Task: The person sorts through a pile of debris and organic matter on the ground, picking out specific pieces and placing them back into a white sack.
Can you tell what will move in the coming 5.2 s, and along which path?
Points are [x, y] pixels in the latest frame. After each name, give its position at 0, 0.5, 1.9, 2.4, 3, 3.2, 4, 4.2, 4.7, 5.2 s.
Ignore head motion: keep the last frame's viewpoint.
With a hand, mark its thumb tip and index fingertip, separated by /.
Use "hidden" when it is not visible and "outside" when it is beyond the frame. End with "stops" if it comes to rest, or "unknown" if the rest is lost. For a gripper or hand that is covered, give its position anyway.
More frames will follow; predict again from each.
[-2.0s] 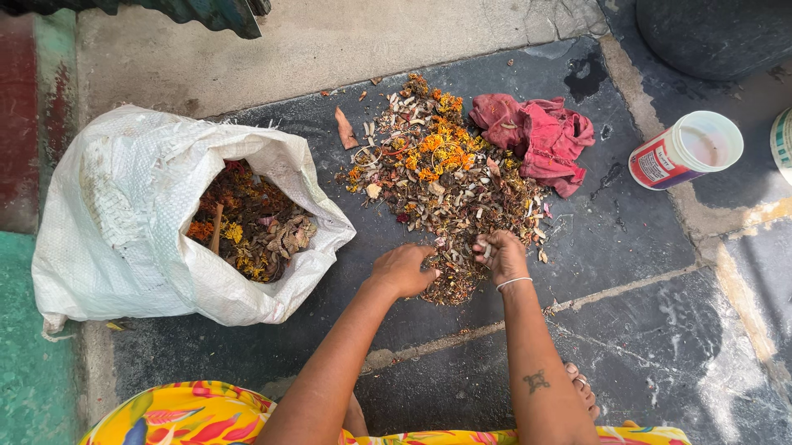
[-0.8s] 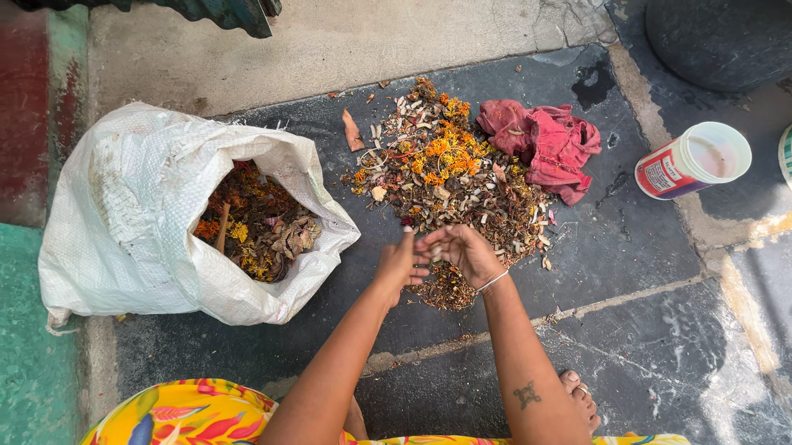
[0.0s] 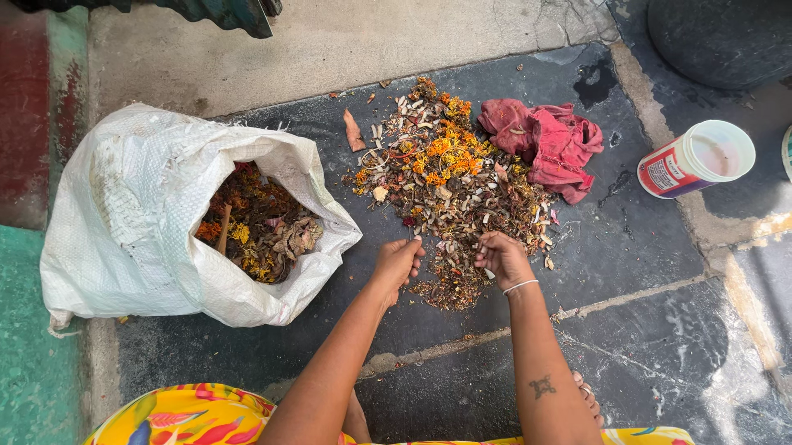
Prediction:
handful of pale dried debris pieces: [417, 240] [415, 236] [415, 259] hidden hidden hidden hidden hidden hidden hidden
right hand: [487, 240]/[480, 238] [454, 242]/[449, 237] [447, 220]/[433, 227] [463, 266]/[473, 262] [486, 253]/[487, 248] [479, 260]/[484, 253] [473, 266]/[478, 262] [479, 253]/[481, 252] [470, 251]/[476, 253] [463, 266]/[466, 264]

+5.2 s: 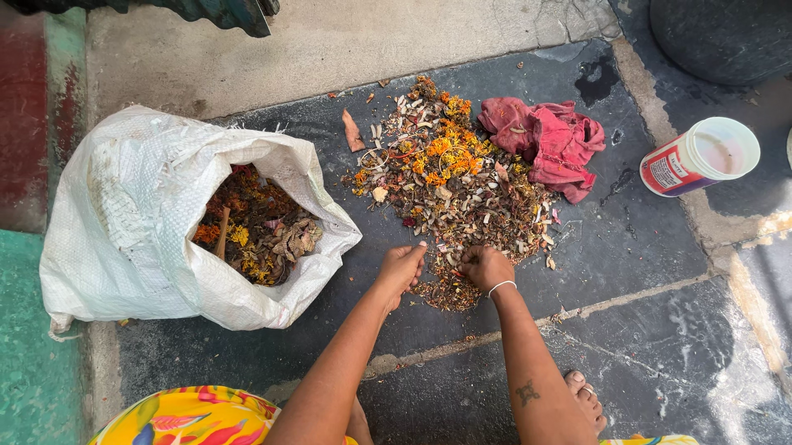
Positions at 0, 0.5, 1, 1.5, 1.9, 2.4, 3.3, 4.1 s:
left hand: [425, 245]/[420, 266] [426, 244]/[421, 267] [426, 245]/[421, 266] [425, 246]/[421, 267] [423, 246]/[420, 266] [408, 239]/[415, 250] [405, 246]/[387, 227] [413, 260]/[399, 236]
right hand: [465, 267]/[468, 265] [455, 262]/[463, 258] [465, 268]/[464, 263] [459, 244]/[461, 242] [463, 242]/[461, 244] [444, 236]/[432, 229] [485, 249]/[474, 236] [469, 295]/[459, 296]

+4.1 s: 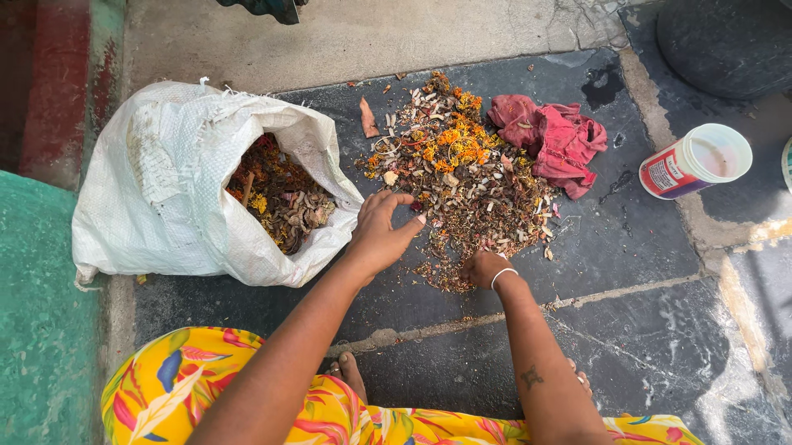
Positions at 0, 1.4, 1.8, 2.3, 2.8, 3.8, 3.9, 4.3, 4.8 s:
small white square scrap: hidden [502, 260] [485, 258] [487, 263] stops
left hand: [423, 221]/[410, 201] [436, 204]/[429, 195] [436, 207]/[429, 198] stops
right hand: [471, 275]/[461, 275] [524, 249]/[520, 241] [493, 235]/[485, 234] [481, 251]/[486, 250] [492, 245]/[499, 238] [503, 238]/[502, 238] [499, 247]/[502, 241] [505, 239]/[509, 241] [482, 244]/[488, 244]

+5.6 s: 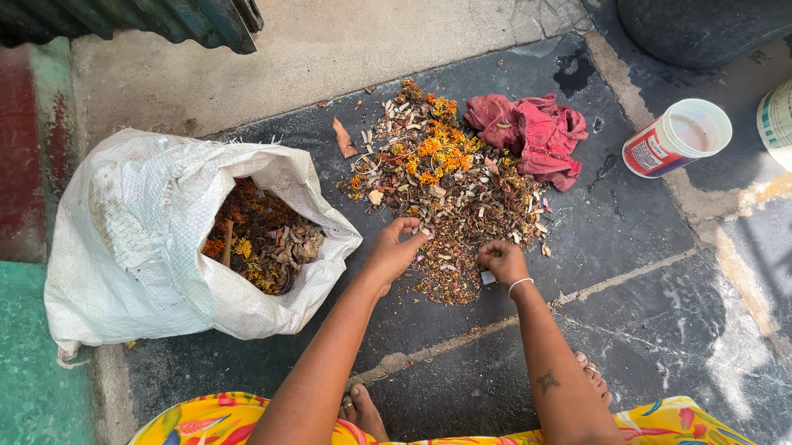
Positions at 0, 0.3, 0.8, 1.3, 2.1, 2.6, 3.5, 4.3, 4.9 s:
right hand: [480, 258]/[482, 255] [470, 262]/[475, 261] [461, 259]/[465, 258] [472, 251]/[471, 252] [463, 250]/[463, 246] [474, 246]/[473, 243] [474, 254]/[476, 249] [447, 267]/[450, 263] [455, 269]/[463, 265]

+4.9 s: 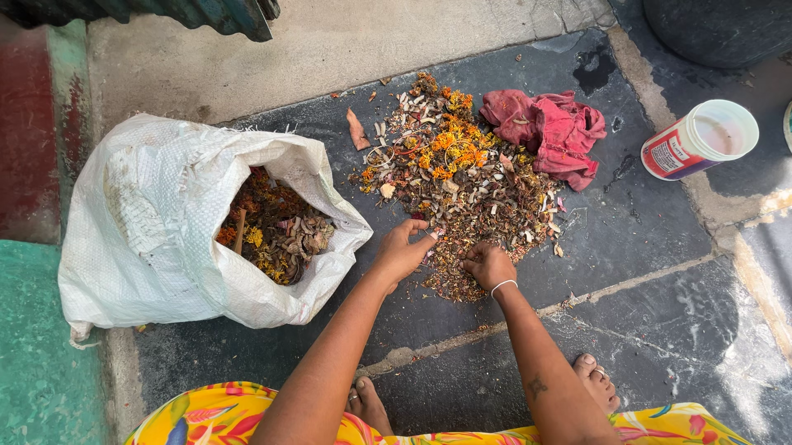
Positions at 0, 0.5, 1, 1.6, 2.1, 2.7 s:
handful of pale dried debris pieces: hidden hidden [433, 239] [310, 207] hidden hidden
left hand: [435, 236]/[423, 225] [437, 235]/[423, 224] [407, 217]/[424, 234] [329, 202]/[321, 201] [393, 225]/[380, 212] [407, 278]/[391, 252]
right hand: [462, 266]/[470, 262] [450, 275]/[456, 272] [444, 237]/[439, 232] [463, 225]/[456, 220] [400, 438]/[402, 424] [487, 261]/[494, 258]

